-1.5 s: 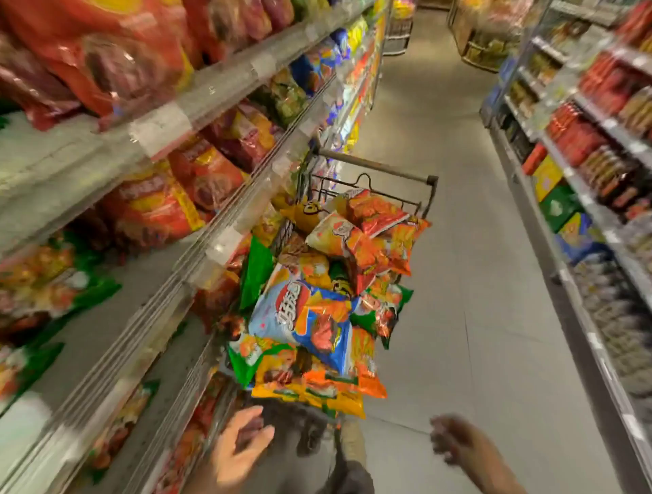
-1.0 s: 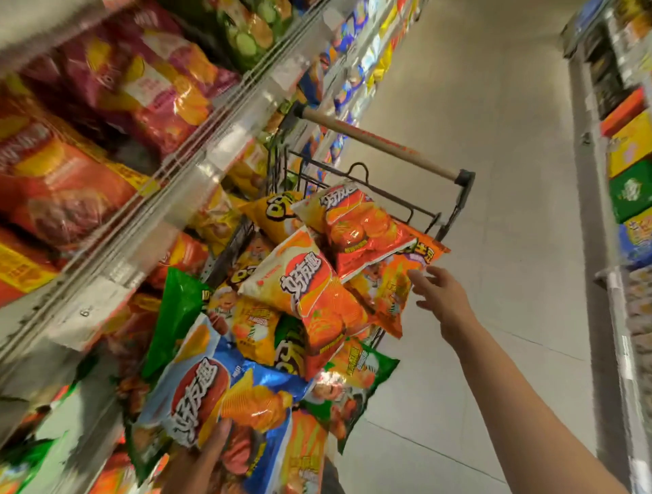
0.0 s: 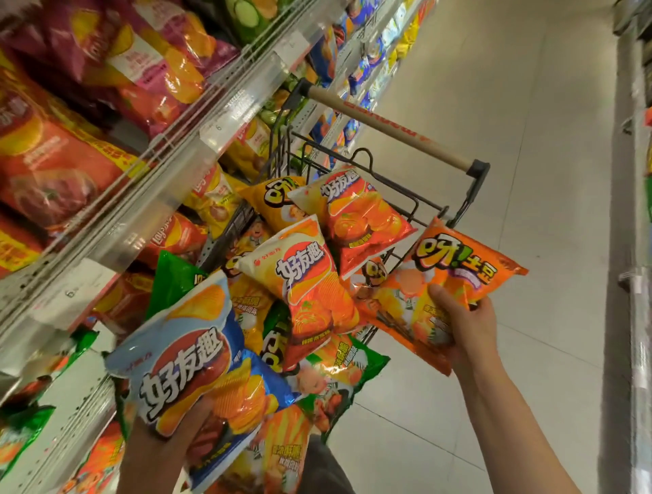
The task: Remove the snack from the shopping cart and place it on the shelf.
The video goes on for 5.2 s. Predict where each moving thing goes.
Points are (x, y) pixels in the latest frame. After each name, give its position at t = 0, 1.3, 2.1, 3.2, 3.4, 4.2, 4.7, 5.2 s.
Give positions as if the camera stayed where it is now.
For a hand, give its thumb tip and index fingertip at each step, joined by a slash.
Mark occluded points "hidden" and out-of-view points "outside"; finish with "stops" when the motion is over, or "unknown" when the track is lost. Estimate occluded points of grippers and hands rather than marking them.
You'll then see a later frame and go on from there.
blue chip bag: (199, 379) outside outside hidden hidden hidden hidden hidden
orange potato stick bag: (440, 293) outside outside hidden hidden hidden hidden hidden
left hand: (216, 402)/(191, 369) outside outside unknown
right hand: (430, 288)/(449, 283) outside outside unknown

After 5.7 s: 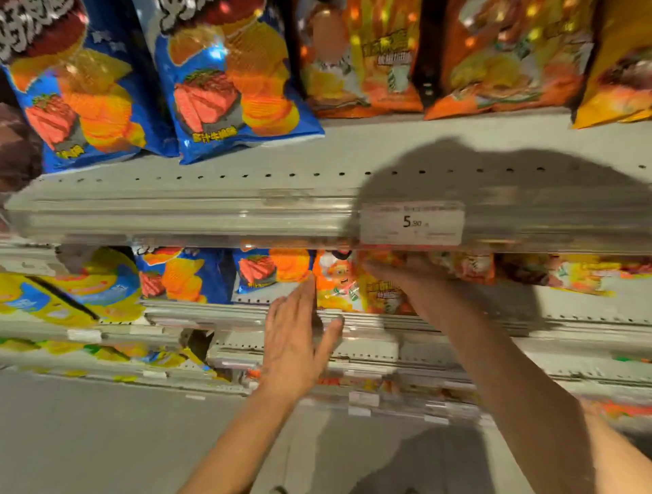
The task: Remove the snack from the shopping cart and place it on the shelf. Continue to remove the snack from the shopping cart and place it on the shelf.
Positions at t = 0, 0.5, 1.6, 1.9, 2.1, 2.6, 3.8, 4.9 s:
orange potato stick bag: (362, 277) (367, 277) hidden hidden hidden hidden hidden (366, 262)
white and orange chip bag: hidden hidden outside outside outside outside outside (426, 481)
left hand: (336, 318)/(310, 276) (348, 324)/(317, 276) outside outside outside outside outside outside
right hand: (360, 267)/(369, 244) (398, 285)/(413, 253) outside outside outside outside outside (418, 487)/(413, 444)

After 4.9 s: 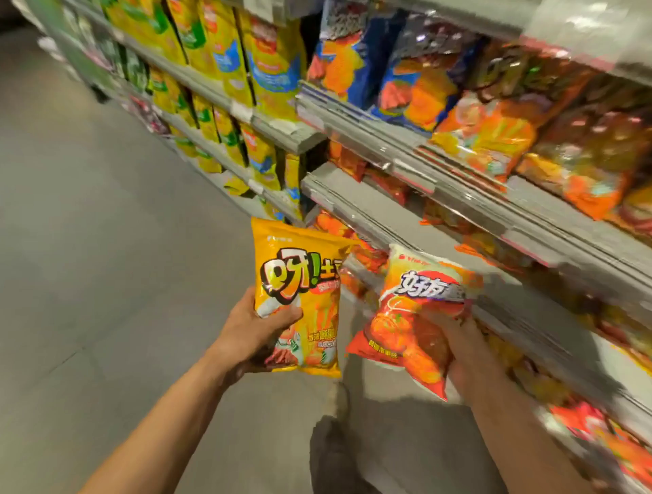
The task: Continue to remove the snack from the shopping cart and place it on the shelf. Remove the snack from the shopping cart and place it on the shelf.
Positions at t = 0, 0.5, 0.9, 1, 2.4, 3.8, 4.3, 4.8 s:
yellow potato stick bag: (300, 297) (277, 211) (269, 203) (267, 202) (612, 352) (648, 371) stops
white and orange chip bag: (418, 316) (340, 172) (332, 162) (330, 160) hidden hidden hidden hidden
left hand: (298, 305)/(287, 284) (277, 220)/(276, 209) (265, 209)/(269, 200) (262, 207)/(266, 199) (626, 345)/(618, 330) outside outside outside
right hand: (412, 305)/(423, 294) (356, 172)/(361, 171) unknown

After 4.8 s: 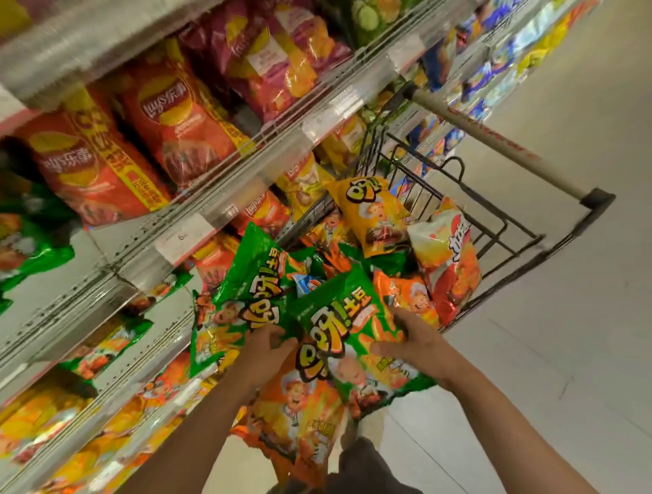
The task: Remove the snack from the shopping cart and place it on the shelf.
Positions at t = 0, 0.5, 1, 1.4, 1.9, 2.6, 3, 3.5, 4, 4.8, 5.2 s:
green potato stick bag: (357, 341) (369, 327) (333, 356) (234, 487) (106, 472) (109, 367) (113, 362) (104, 360) stops
orange potato stick bag: (295, 413) (304, 410) (235, 478) outside outside outside outside outside outside outside outside
left hand: (298, 338)/(286, 333) (309, 408)/(299, 380) (231, 469)/(237, 428) outside outside outside outside outside outside outside outside
right hand: (373, 349)/(378, 317) (380, 337)/(382, 304) (341, 368)/(343, 324) outside/(245, 441) (99, 477)/(116, 440) (103, 357)/(109, 343) (104, 354)/(116, 338) (112, 348)/(143, 344) (72, 449)/(69, 428) outside outside

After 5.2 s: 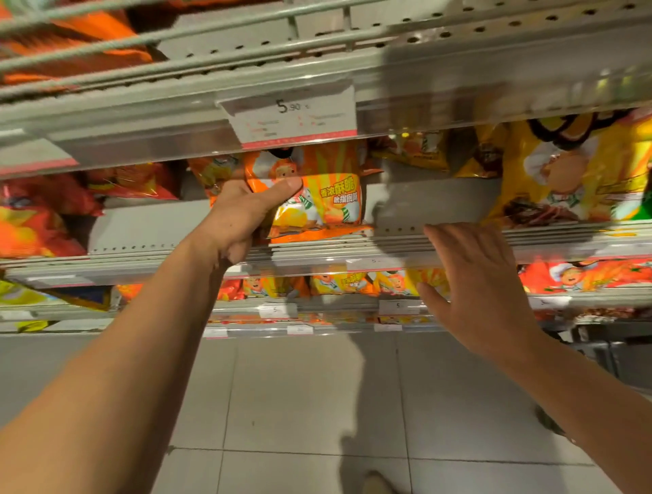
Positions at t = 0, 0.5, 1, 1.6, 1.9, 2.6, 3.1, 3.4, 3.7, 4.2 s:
orange potato stick bag: (306, 188) (225, 200) (232, 204) (221, 201) stops
left hand: (292, 185)/(295, 184) (207, 198)/(213, 205) (243, 211)/(219, 182) outside unknown
right hand: (422, 281)/(431, 231) (421, 282)/(438, 231) (417, 284)/(437, 230) outside unknown

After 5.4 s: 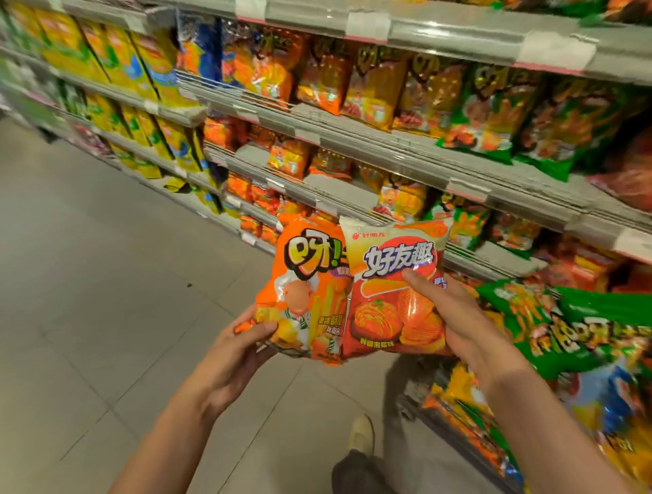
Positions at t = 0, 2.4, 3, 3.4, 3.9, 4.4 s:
orange potato stick bag: (306, 290) (204, 170) (290, 176) (324, 172) (319, 179) (312, 170)
white and orange chip bag: (395, 287) (250, 141) (249, 147) stops
left hand: (276, 321)/(283, 301) (178, 174)/(189, 173) (262, 176)/(268, 170) (297, 176)/(294, 159) (293, 181)/(287, 162) (296, 189)/(299, 171)
right hand: (400, 268)/(399, 256) (247, 131)/(262, 136) (292, 168)/(304, 175) (331, 162)/(335, 158) (325, 166)/(330, 166) (318, 167)/(326, 164)

